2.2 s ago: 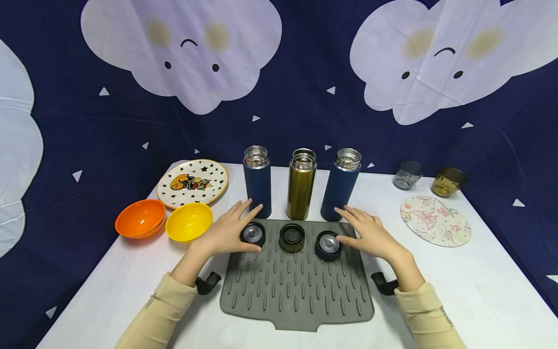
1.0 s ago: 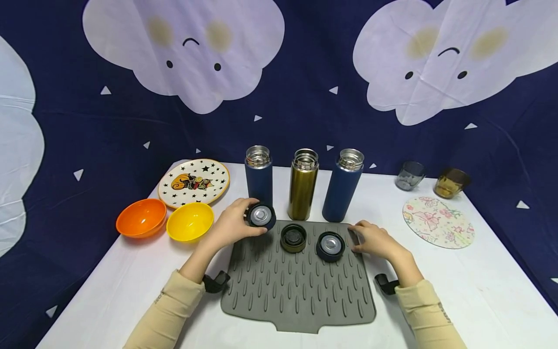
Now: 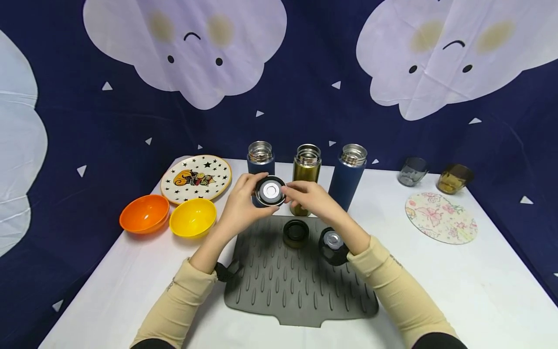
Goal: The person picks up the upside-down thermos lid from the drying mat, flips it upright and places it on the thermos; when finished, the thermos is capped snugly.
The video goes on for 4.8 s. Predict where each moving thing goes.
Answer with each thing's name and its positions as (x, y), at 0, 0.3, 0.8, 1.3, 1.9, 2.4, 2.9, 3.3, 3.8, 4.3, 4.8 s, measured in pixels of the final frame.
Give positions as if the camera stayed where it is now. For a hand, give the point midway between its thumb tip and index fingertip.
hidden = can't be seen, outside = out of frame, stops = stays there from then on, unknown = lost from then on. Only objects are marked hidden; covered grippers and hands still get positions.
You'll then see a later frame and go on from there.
navy blue thermos lid: (270, 192) (270, 193) (270, 188) (265, 192) (252, 151) (258, 146) stops
left hand: (272, 191) (273, 192) (264, 183) (269, 190) (254, 148) (260, 142) stops
right hand: (284, 188) (283, 192) (281, 191) (279, 197) (269, 170) (264, 164) (264, 162) unknown

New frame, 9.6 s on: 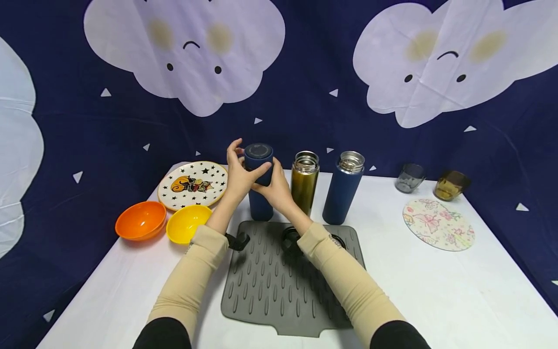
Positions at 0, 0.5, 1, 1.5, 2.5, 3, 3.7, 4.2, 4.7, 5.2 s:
left hand: (256, 152) (256, 154) (256, 153) (257, 156) (253, 151) (259, 154) (258, 155) (258, 158) (256, 164) (273, 208)
right hand: (262, 168) (261, 169) (261, 169) (261, 169) (261, 169) (261, 169) (262, 167) (267, 182) (303, 213) (346, 227)

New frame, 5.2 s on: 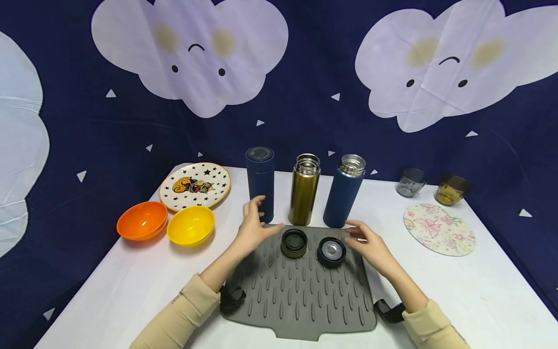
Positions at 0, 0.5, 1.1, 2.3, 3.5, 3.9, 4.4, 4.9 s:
gold thermos lid: (294, 243) (295, 242) (296, 237) (303, 212) (298, 197) (303, 159) (308, 158) (309, 160)
left hand: (274, 210) (300, 241) (299, 237) (308, 209) (301, 193) (305, 157) stops
right hand: (346, 229) (347, 239) (348, 239) (315, 216) (315, 204) (312, 180) (307, 174) (307, 174)

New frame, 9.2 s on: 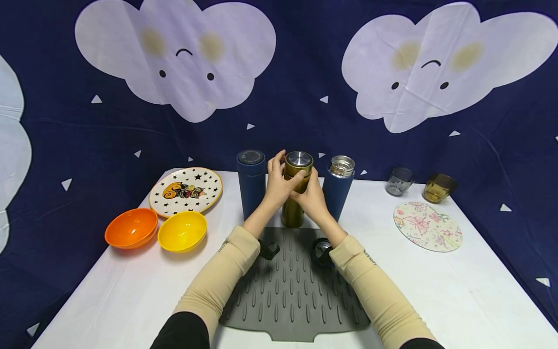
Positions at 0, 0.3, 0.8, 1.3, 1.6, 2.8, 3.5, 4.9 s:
left hand: (296, 161) (296, 162) (294, 159) (296, 162) (295, 160) (298, 164) (298, 164) (330, 250)
right hand: (299, 177) (298, 177) (298, 177) (299, 177) (299, 177) (299, 177) (303, 186) (343, 249)

